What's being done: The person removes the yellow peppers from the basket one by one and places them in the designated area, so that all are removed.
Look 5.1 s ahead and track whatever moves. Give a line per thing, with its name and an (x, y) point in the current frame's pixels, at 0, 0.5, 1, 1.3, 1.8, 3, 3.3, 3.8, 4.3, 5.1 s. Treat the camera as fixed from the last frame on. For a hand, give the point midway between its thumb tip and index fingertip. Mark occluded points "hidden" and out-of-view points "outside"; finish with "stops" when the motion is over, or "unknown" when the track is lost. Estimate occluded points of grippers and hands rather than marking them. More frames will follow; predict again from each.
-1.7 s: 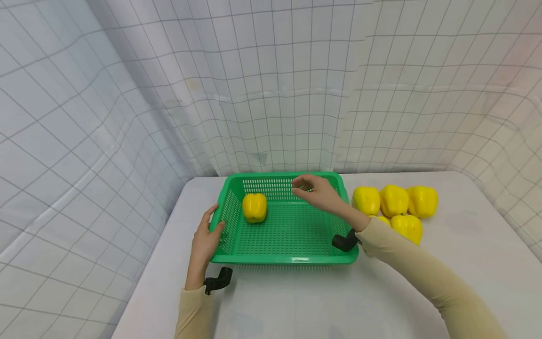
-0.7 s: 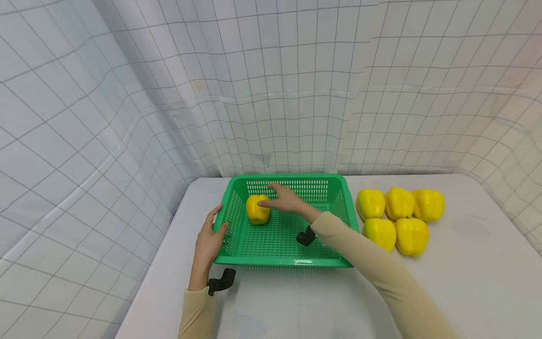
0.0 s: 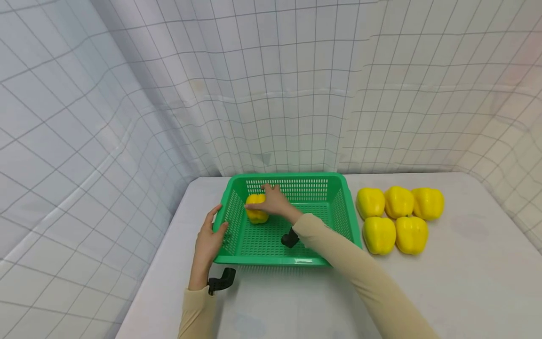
yellow bell pepper: (257, 209) (257, 209) (260, 212) (263, 214) (268, 217) (284, 223) (285, 219) (287, 210) (291, 204) (307, 197)
right hand: (246, 196) (244, 201) (247, 207) (250, 209) (256, 211) (271, 217) (272, 214) (276, 206) (281, 199) (296, 189)

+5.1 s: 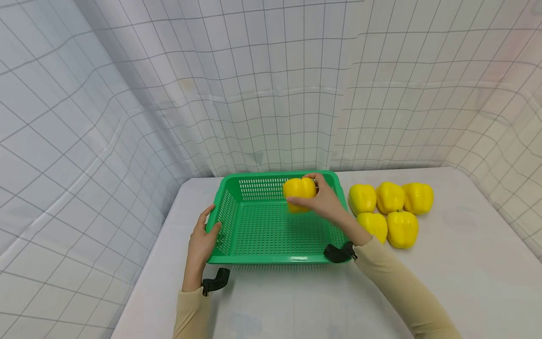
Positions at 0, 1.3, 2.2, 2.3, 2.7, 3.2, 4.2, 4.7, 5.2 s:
yellow bell pepper: (300, 195) (367, 190) (416, 201) (422, 202) (435, 212) (437, 221) (434, 228) stops
right hand: (289, 188) (360, 181) (410, 193) (415, 194) (427, 202) (430, 212) (428, 219) stops

